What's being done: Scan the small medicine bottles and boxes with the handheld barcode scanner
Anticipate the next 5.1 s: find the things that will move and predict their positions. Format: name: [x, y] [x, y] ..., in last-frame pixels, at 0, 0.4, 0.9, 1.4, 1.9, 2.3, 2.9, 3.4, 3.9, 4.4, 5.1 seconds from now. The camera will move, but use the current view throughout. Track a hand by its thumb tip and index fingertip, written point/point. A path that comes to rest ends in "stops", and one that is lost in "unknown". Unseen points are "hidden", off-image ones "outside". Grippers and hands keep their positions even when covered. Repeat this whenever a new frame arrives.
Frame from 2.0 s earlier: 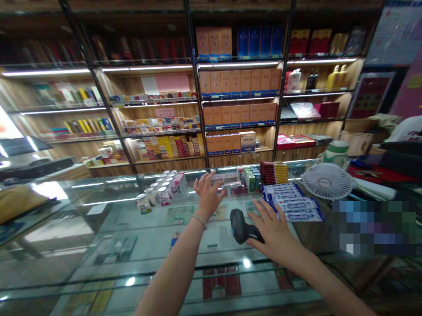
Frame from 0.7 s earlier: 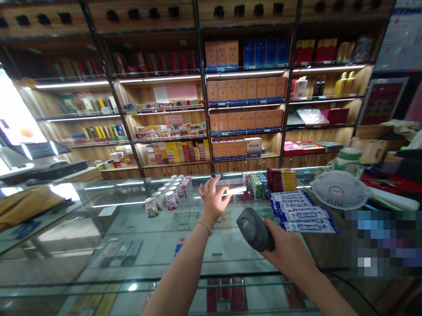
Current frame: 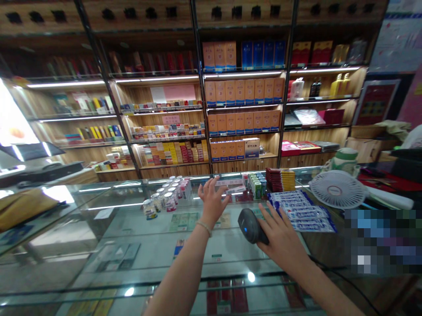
black handheld barcode scanner: [256, 230] [252, 236] [255, 244] stops
small pink and white box: [235, 189] [235, 190] [235, 190] [233, 187] [229, 187] [229, 187] [237, 187] [240, 179] [243, 173] [244, 182] [246, 185]
left hand: [228, 195]/[227, 191] [228, 195]/[227, 191] [228, 195]/[228, 191] [226, 194]/[225, 189] [225, 194]/[224, 190] [228, 195]/[226, 192] [236, 196]/[234, 190] [240, 180]/[239, 178] [242, 175]/[240, 173] [242, 180]/[241, 179] [242, 182]/[242, 176]
right hand: [260, 237]/[255, 223] [254, 244]/[250, 224] [251, 245]/[249, 220] [249, 196]/[244, 186] [243, 189]/[237, 183] [234, 183]/[235, 182] [241, 181]/[240, 180] [245, 178]/[245, 177] [245, 172]/[245, 171] [246, 176]/[246, 176] [251, 177]/[248, 177]

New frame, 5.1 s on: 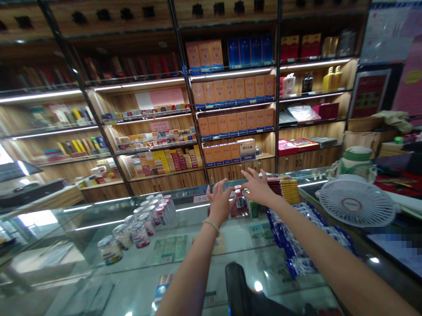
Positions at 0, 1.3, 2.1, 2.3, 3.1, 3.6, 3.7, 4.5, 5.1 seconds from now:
small pink and white box: hidden hidden hidden hidden [160, 219] [158, 217] [158, 217] [163, 219] [185, 214]
left hand: [235, 199]/[235, 191] [232, 193]/[227, 177] [163, 204]/[161, 190] [146, 214]/[148, 202] [147, 230]/[155, 213] [149, 228]/[157, 217] [149, 228]/[157, 220] [158, 222]/[160, 220] [188, 224]/[181, 211]
right hand: [245, 192]/[242, 191] [238, 189]/[236, 176] [206, 194]/[202, 181] [191, 202]/[185, 190] [167, 231]/[160, 214] [165, 223]/[158, 217] [163, 221]/[159, 218] [165, 220]/[168, 218] [191, 209]/[191, 206]

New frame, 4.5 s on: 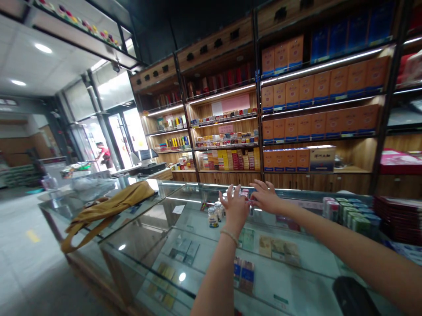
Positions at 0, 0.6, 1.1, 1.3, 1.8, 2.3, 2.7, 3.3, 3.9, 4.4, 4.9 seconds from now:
black handheld barcode scanner: [356, 300] [356, 300] [356, 300] [356, 300] [356, 300] [356, 300] [356, 300] outside [397, 315] [391, 305] [376, 304]
small pink and white box: [249, 200] [275, 202] [297, 204] [314, 202] [334, 211] [320, 215] stops
left hand: [248, 201]/[248, 200] [277, 211]/[270, 198] [290, 213]/[287, 207] [302, 210]/[301, 203] [319, 215]/[319, 209] [311, 219]/[309, 213] stops
right hand: [251, 201]/[252, 201] [283, 199]/[281, 196] [315, 204]/[310, 201] [340, 206]/[333, 201] [359, 217]/[356, 210] [387, 280]/[370, 240] outside/[382, 292] outside/[392, 315] outside outside/[395, 299] outside/[383, 298]

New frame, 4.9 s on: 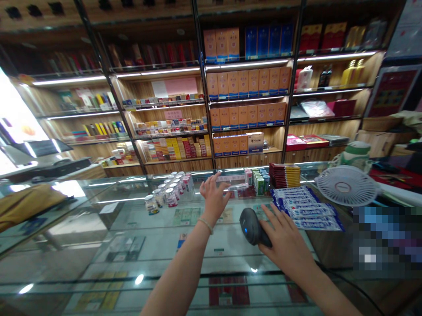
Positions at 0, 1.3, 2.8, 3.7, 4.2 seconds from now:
black handheld barcode scanner: [256, 231] [263, 247] stops
small pink and white box: [237, 187] [239, 186] [240, 182] [248, 175] [250, 177]
left hand: [229, 192]/[229, 188] [231, 192]/[230, 187] [233, 188]/[231, 177] [246, 182]/[245, 174] [245, 187]/[246, 177]
right hand: [264, 238]/[259, 226] [259, 196]/[255, 185] [242, 178]/[243, 176] [249, 178]/[250, 177] [251, 178]/[251, 174]

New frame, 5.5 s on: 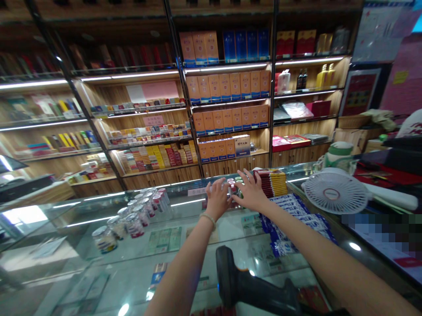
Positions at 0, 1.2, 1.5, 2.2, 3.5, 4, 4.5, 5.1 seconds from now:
small pink and white box: hidden hidden hidden [152, 209] [154, 206] [175, 202] [198, 193] [221, 197]
left hand: [230, 197]/[230, 186] [194, 197]/[193, 181] [171, 197]/[173, 185] [142, 212]/[148, 201] [147, 212]/[153, 209] [172, 205]/[171, 203] [197, 204]/[195, 197] [213, 205]/[213, 200]
right hand: [233, 195]/[233, 184] [221, 192]/[220, 179] [208, 195]/[206, 182] [173, 203]/[171, 191] [158, 209]/[159, 204] [176, 202]/[180, 198] [203, 190]/[205, 187] [234, 194]/[233, 189]

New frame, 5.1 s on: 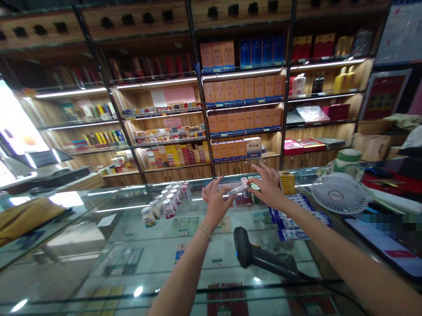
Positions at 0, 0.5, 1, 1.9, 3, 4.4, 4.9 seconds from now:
black handheld barcode scanner: [261, 256] [261, 256] [261, 256] [255, 238] [250, 235] [250, 250] [250, 250]
small pink and white box: [238, 189] [239, 198] [240, 200] [235, 198] [232, 195] stops
left hand: [232, 195]/[231, 191] [233, 203]/[232, 198] [233, 205]/[232, 200] [229, 203]/[229, 199] [226, 203]/[225, 197] stops
right hand: [249, 187]/[248, 184] [252, 198]/[249, 192] [252, 244]/[250, 216] [260, 254]/[254, 237] [257, 244]/[255, 232] [247, 255]/[248, 230] [246, 202]/[242, 189]

